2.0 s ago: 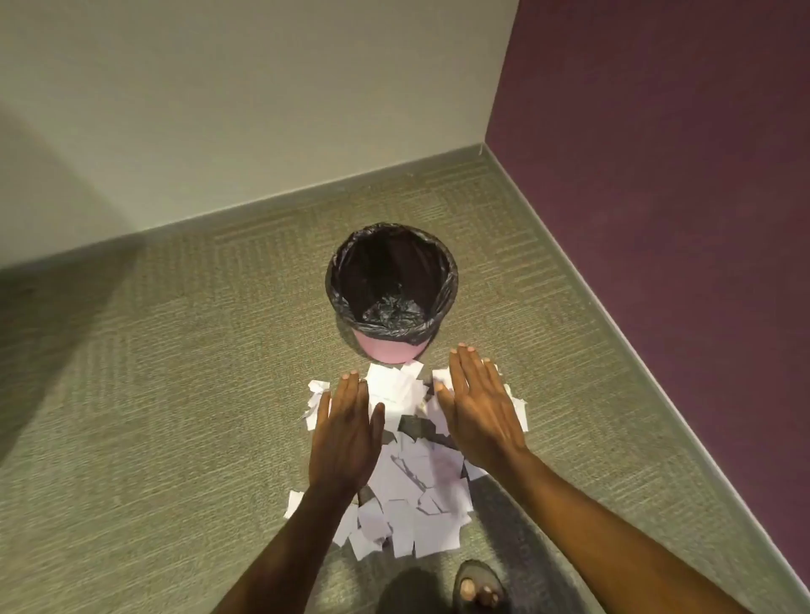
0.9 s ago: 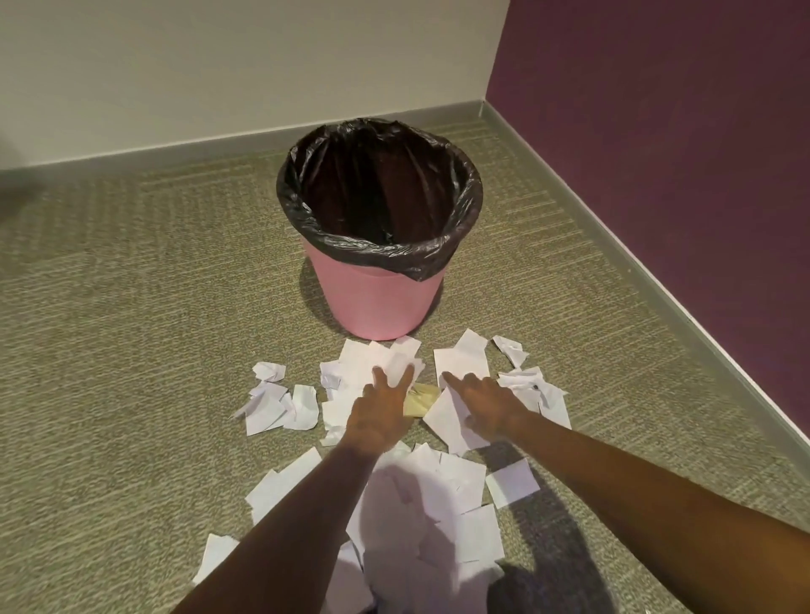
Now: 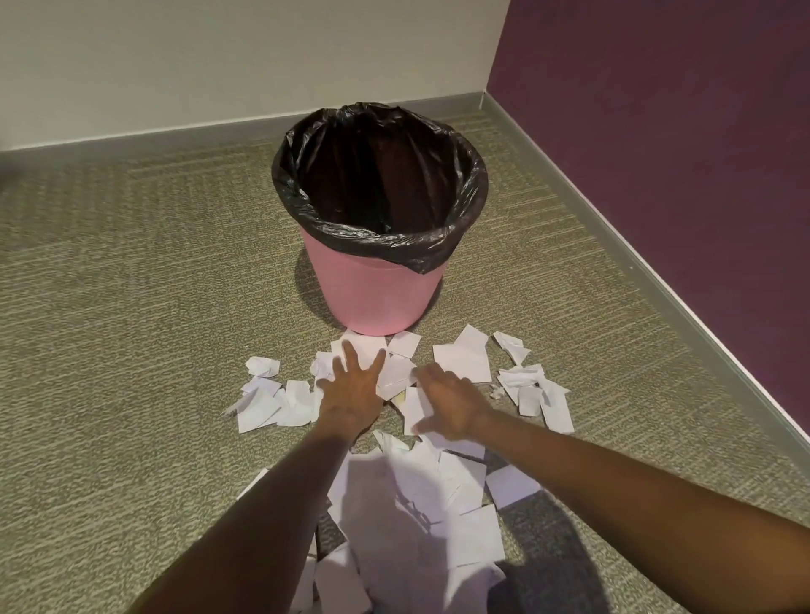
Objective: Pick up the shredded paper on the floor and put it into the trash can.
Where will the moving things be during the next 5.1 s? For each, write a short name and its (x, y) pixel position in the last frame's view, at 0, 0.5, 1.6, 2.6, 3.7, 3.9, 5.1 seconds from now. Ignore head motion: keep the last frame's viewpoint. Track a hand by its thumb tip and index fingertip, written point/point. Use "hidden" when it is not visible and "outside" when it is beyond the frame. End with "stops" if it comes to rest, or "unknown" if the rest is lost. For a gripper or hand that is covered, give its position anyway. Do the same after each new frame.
bunch of white paper scraps: (367, 377) (362, 377) (348, 124) hidden hidden hidden hidden
bunch of white and yellow paper scraps: (428, 415) (423, 425) (429, 161) hidden hidden hidden hidden
bunch of white paper scraps: hidden hidden (354, 376) (354, 376) (354, 376) (363, 369) (378, 378)
bunch of white paper scraps: (462, 357) (462, 357) (462, 357) (462, 357) (462, 357) (453, 359) (430, 412)
left hand: (371, 398)/(377, 350) (349, 390)/(357, 384) (326, 129)/(306, 114) (266, 133)/(282, 157) (367, 407)/(351, 356) (365, 403)/(354, 358) (381, 401)/(371, 371)
right hand: (417, 428)/(415, 381) (431, 428)/(407, 409) (412, 153)/(430, 145) (460, 170)/(449, 177) (454, 378)/(454, 334) (452, 374)/(455, 339) (436, 421)/(437, 397)

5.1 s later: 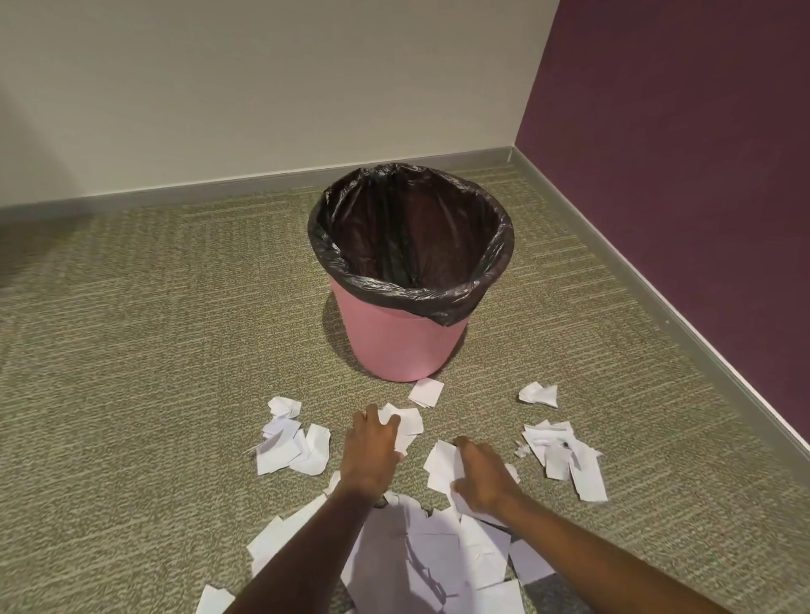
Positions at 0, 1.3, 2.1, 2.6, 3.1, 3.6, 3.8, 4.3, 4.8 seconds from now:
bunch of white paper scraps: (397, 428) (395, 140) hidden hidden hidden hidden hidden hidden hidden
bunch of white paper scraps: (449, 468) (481, 154) hidden hidden hidden hidden hidden hidden hidden
stack of white paper scraps: hidden hidden (394, 569) (394, 569) (404, 553) (350, 433) (335, 274) hidden hidden
stack of white paper scraps: hidden hidden (461, 599) (461, 599) (470, 578) (482, 477) (488, 340) (447, 250) hidden
left hand: (399, 451)/(391, 418) (384, 193)/(387, 181) (395, 602)/(390, 525) outside/(398, 531) (404, 545)/(389, 540) (346, 405)/(329, 406) (337, 261)/(332, 248) (399, 212)/(386, 228) (382, 399)/(367, 414)
right hand: (456, 478)/(458, 451) (455, 186)/(467, 169) (441, 572)/(438, 504) (440, 584)/(427, 516) (451, 533)/(443, 499) (486, 421)/(486, 414) (511, 304)/(507, 299) (485, 226)/(484, 231) (457, 357)/(455, 361)

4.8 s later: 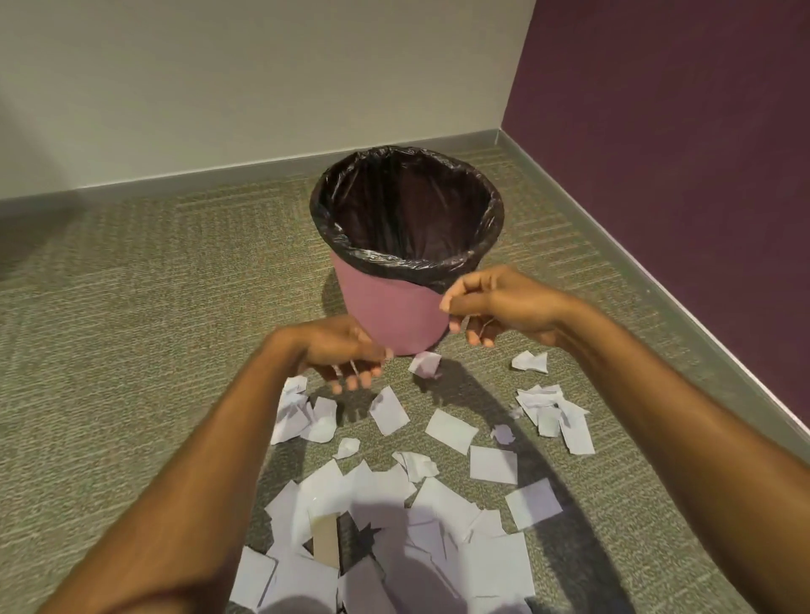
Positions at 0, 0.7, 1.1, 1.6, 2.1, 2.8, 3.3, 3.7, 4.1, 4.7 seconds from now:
bunch of white paper scraps: hidden (389, 401) (442, 429) (451, 428) (458, 439) (380, 313) (389, 222) hidden hidden hidden
bunch of crumpled paper scraps: (545, 408) (535, 403) (501, 419) (483, 425) (486, 427) (474, 321) (442, 188) hidden hidden hidden
small bunch of crumpled paper scraps: hidden hidden hidden hidden hidden hidden (576, 430) (576, 430) (576, 430) (552, 428)
left hand: (386, 364)/(372, 379) (423, 430)/(393, 406) (459, 491)/(429, 442) (471, 477)/(470, 462) (452, 442)/(465, 422) (397, 297)/(392, 287) (391, 176)/(372, 176) (372, 189)/(372, 178) (450, 365)/(428, 381) (442, 393)/(445, 360)
right hand: (455, 320)/(452, 325) (505, 426)/(533, 386) (485, 437)/(485, 409) (491, 436)/(482, 427) (503, 428)/(489, 427) (472, 331)/(459, 311) (434, 212)/(435, 203) (433, 206)/(426, 201) (519, 298)/(514, 300) (550, 439)/(549, 427)

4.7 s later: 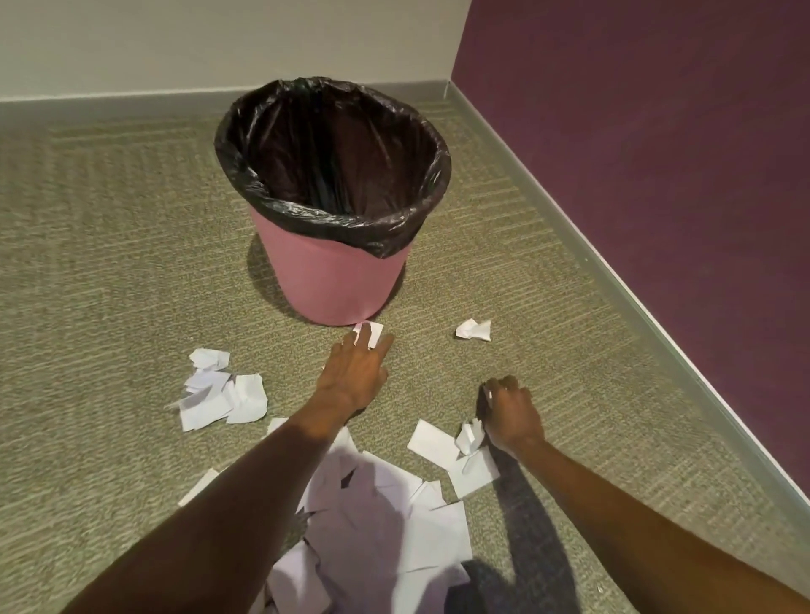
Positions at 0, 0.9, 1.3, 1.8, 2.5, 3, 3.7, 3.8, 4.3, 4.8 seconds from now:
small bunch of white paper scraps: (368, 334) (364, 330) hidden hidden (449, 444) (450, 464) (495, 314) (509, 233) (310, 110) (313, 158)
small bunch of crumpled paper scraps: (494, 398) (462, 328) (459, 327) (464, 408) (477, 469) (488, 481) (483, 492) (484, 493) (515, 391) (365, 160)
left hand: (384, 366)/(387, 331) (383, 346)/(371, 331) (373, 339)/(384, 327) (398, 395)/(404, 393) (436, 446)/(438, 442) (437, 455)/(435, 484) (473, 298)/(465, 305) (478, 209)/(473, 219) (292, 94)/(299, 103) (321, 170)/(313, 160)
right hand: (491, 407)/(491, 395) (458, 338)/(462, 325) (467, 343)/(465, 335) (470, 420)/(441, 402) (485, 508)/(459, 465) (483, 497)/(462, 487) (479, 516)/(470, 458) (480, 511)/(476, 468) (478, 372)/(484, 378) (324, 136)/(333, 140)

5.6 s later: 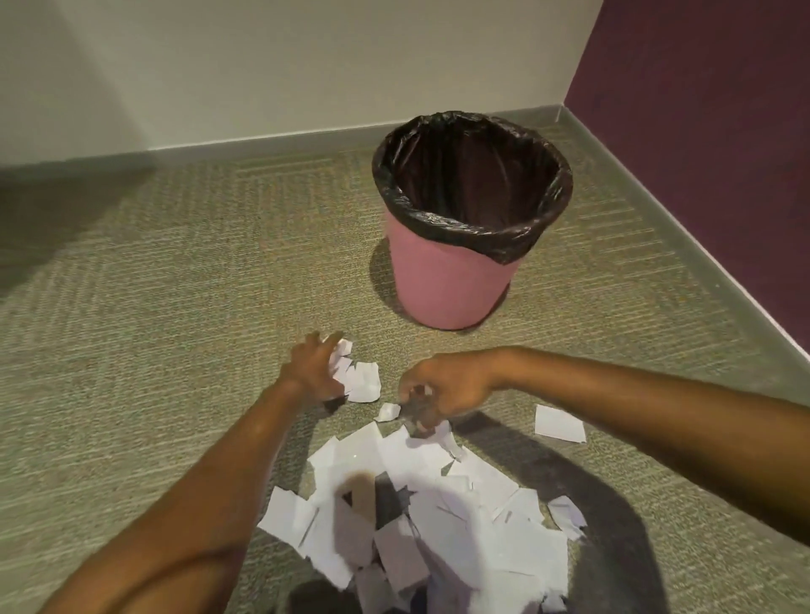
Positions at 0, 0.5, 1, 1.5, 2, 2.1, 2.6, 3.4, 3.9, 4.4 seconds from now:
bunch of crumpled paper scraps: (348, 373) (356, 375) (363, 410) (363, 405) (348, 343) (348, 308) (476, 134) hidden hidden hidden
bunch of white paper scraps: (415, 456) (415, 456) (423, 455) (419, 458) (445, 371) (455, 323) (495, 161) hidden hidden hidden
bunch of white paper scraps: (559, 424) (559, 424) (559, 424) (559, 424) (559, 424) (559, 424) (559, 424) (559, 424) (550, 419) (531, 416)
left hand: (341, 393)/(336, 335) (389, 399)/(370, 354) (376, 408)/(384, 393) (370, 400)/(379, 390) (361, 300)/(363, 305) (356, 249)/(357, 255) (465, 88)/(471, 107) (339, 352)/(327, 360) (365, 400)/(369, 389) (370, 387)/(376, 387)
right hand: (422, 424)/(405, 399) (416, 499)/(382, 422) (439, 471)/(438, 495) (442, 450)/(435, 453) (449, 387)/(440, 380) (465, 336)/(450, 318) (505, 161)/(499, 155) (555, 378)/(553, 368) (567, 442)/(563, 413) (533, 432)/(540, 439)

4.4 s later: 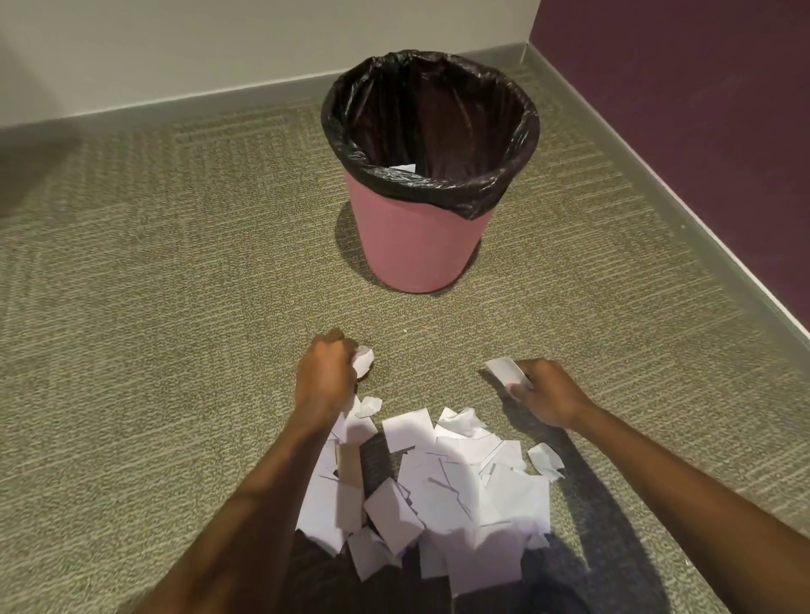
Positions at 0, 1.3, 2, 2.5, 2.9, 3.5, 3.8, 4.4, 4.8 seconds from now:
bunch of white paper scraps: (361, 362) (415, 439) (421, 402) (364, 327) (347, 20) (418, 109) hidden hidden hidden
bunch of white paper scraps: (508, 372) (458, 439) (484, 402) (512, 325) (514, 82) (470, 103) hidden hidden hidden
left hand: (345, 359)/(351, 359) (417, 465)/(422, 450) (414, 415)/(407, 403) (355, 344)/(358, 331) (365, 89)/(352, 72) (419, 104)/(407, 103) (389, 61)/(390, 56) (469, 487)/(445, 438) (451, 550)/(419, 465)
right hand: (511, 387)/(517, 393) (470, 454)/(453, 434) (470, 378)/(470, 379) (509, 301)/(521, 307) (512, 98)/(523, 79) (480, 114)/(470, 98) (488, 102)/(464, 101) (492, 450)/(488, 407) (485, 483)/(482, 420)

